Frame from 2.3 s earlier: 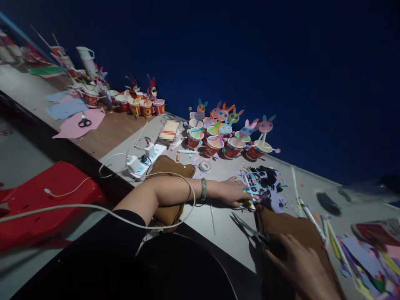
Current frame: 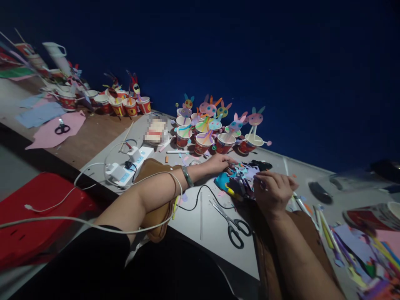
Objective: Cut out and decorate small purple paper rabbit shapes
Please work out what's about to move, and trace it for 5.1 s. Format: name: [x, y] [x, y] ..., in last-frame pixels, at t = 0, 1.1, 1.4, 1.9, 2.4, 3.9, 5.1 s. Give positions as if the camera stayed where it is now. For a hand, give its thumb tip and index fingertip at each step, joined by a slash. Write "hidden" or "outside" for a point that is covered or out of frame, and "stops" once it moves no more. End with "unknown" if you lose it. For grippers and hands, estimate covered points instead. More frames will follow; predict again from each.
purple paper piece: [250, 173] [242, 169] [245, 172] [242, 172] [247, 169] [242, 173] [255, 221]
left hand: [229, 165]/[238, 163] [242, 164]/[233, 169] [243, 169]/[236, 172] [243, 157]/[235, 160] [230, 142]/[231, 150] [239, 163]/[241, 165] [248, 200]/[258, 206]
right hand: [256, 175]/[255, 178] [252, 182]/[247, 178] [261, 177]/[263, 169] [250, 178]/[254, 180] [260, 175]/[261, 181] [247, 179]/[250, 174] [220, 177]/[220, 174]

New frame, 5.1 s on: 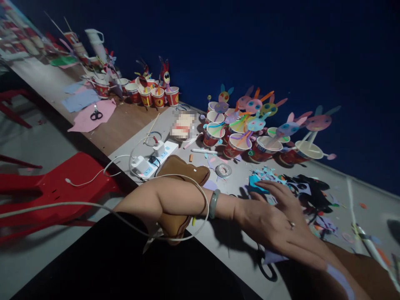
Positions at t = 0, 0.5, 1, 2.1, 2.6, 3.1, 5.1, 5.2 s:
purple paper piece: [306, 262] hidden hidden [278, 269] [274, 268] [274, 269] [297, 201] [297, 171]
right hand: [256, 191]/[255, 186] [223, 171]/[224, 160] [215, 175]/[214, 168] [233, 188]/[225, 180] [270, 184]/[270, 183] [263, 184]/[263, 188] unknown

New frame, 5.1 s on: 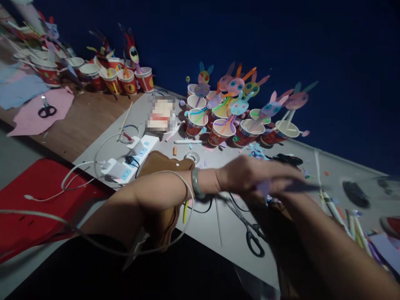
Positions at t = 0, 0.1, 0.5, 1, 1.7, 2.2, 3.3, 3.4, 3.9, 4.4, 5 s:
purple paper piece: [284, 186] [286, 156] [278, 146] [276, 157] [274, 148] [272, 150] [259, 129] [258, 130] [259, 140] [259, 146] [258, 164]
yellow glue stick: [249, 192] [249, 192] [249, 192] [249, 192] [249, 192] [249, 192] hidden hidden [255, 189] [232, 185] [253, 184]
left hand: [285, 185]/[293, 184] [280, 150]/[293, 152] [267, 132]/[275, 135] [271, 148]/[282, 151] [269, 136]/[274, 139] [267, 137]/[272, 139] [248, 109]/[257, 116] [250, 112]/[255, 118] [255, 128]/[259, 130] [255, 134]/[259, 137] [260, 154]/[262, 153]

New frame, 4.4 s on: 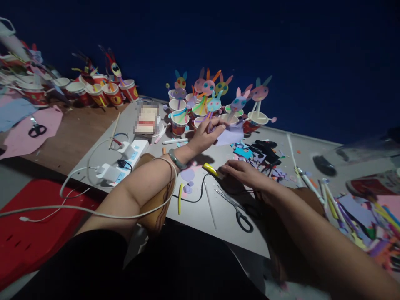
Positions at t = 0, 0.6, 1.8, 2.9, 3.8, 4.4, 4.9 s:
purple paper piece: [230, 134] [233, 149] [232, 147] [230, 143] [226, 149] [222, 126] [224, 139]
yellow glue stick: [211, 169] [222, 162] [222, 162] [222, 162] [222, 162] [222, 162] [214, 158]
left hand: [225, 125]/[229, 127] [232, 141]/[235, 140] [229, 145]/[225, 146] [232, 147]/[230, 142] [217, 157]/[219, 157] [219, 126]/[223, 127] [225, 148]/[221, 144]
right hand: [221, 165]/[223, 173] [235, 162]/[233, 152] [257, 171]/[257, 171] [252, 216]/[254, 214] [251, 218]/[252, 217] [215, 190]/[212, 187] [220, 161]/[220, 161]

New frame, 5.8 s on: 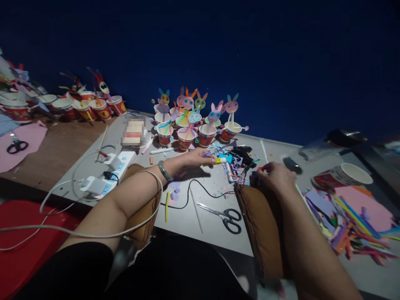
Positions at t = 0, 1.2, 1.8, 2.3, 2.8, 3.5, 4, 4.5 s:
purple paper piece: [208, 154] [210, 157] [206, 155] [204, 172] [207, 158] [205, 165] [205, 165] [206, 161]
yellow glue stick: [219, 161] [218, 164] [196, 173] [182, 176] stops
red glue cap: [260, 170] [227, 164] [201, 181] [177, 182] stops
white marker: [229, 172] [229, 172] [229, 172] [229, 172] [229, 172] [231, 169] [235, 162] [238, 159]
black pen: hidden hidden hidden hidden [236, 185] [193, 189] stops
left hand: [218, 162]/[213, 164] [224, 167]/[218, 169] [210, 163]/[201, 166] [198, 177]/[197, 179] [203, 164]/[200, 169] [200, 173]/[198, 169] [197, 172]/[197, 170] [201, 165]/[199, 165]
right hand: [256, 168]/[261, 170] [232, 169]/[231, 166] [205, 188]/[205, 184] [241, 170]/[249, 178] [239, 171]/[243, 177] [229, 174]/[233, 176] [237, 170]/[240, 171] [237, 170]/[243, 170]

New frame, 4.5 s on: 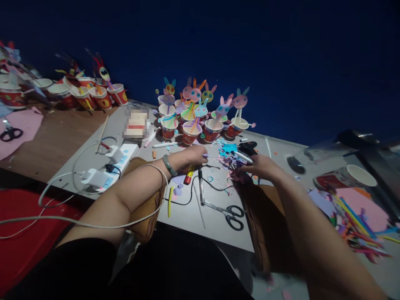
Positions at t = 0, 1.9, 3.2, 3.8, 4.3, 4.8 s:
purple paper piece: [210, 157] [212, 132] [213, 121] [217, 122] [227, 136] [241, 168]
white marker: [244, 157] [255, 129] [225, 154] [223, 155] [225, 151] [226, 148]
white marker cap: hidden hidden [222, 146] [221, 147] [231, 158] hidden
left hand: [205, 161]/[203, 161] [217, 138]/[215, 145] [226, 137]/[221, 140] [228, 142]/[221, 145] [229, 154]/[227, 154] [233, 188]/[228, 188]
right hand: [241, 167]/[247, 167] [240, 134]/[244, 137] [224, 160]/[220, 169] [224, 161]/[219, 170] unknown

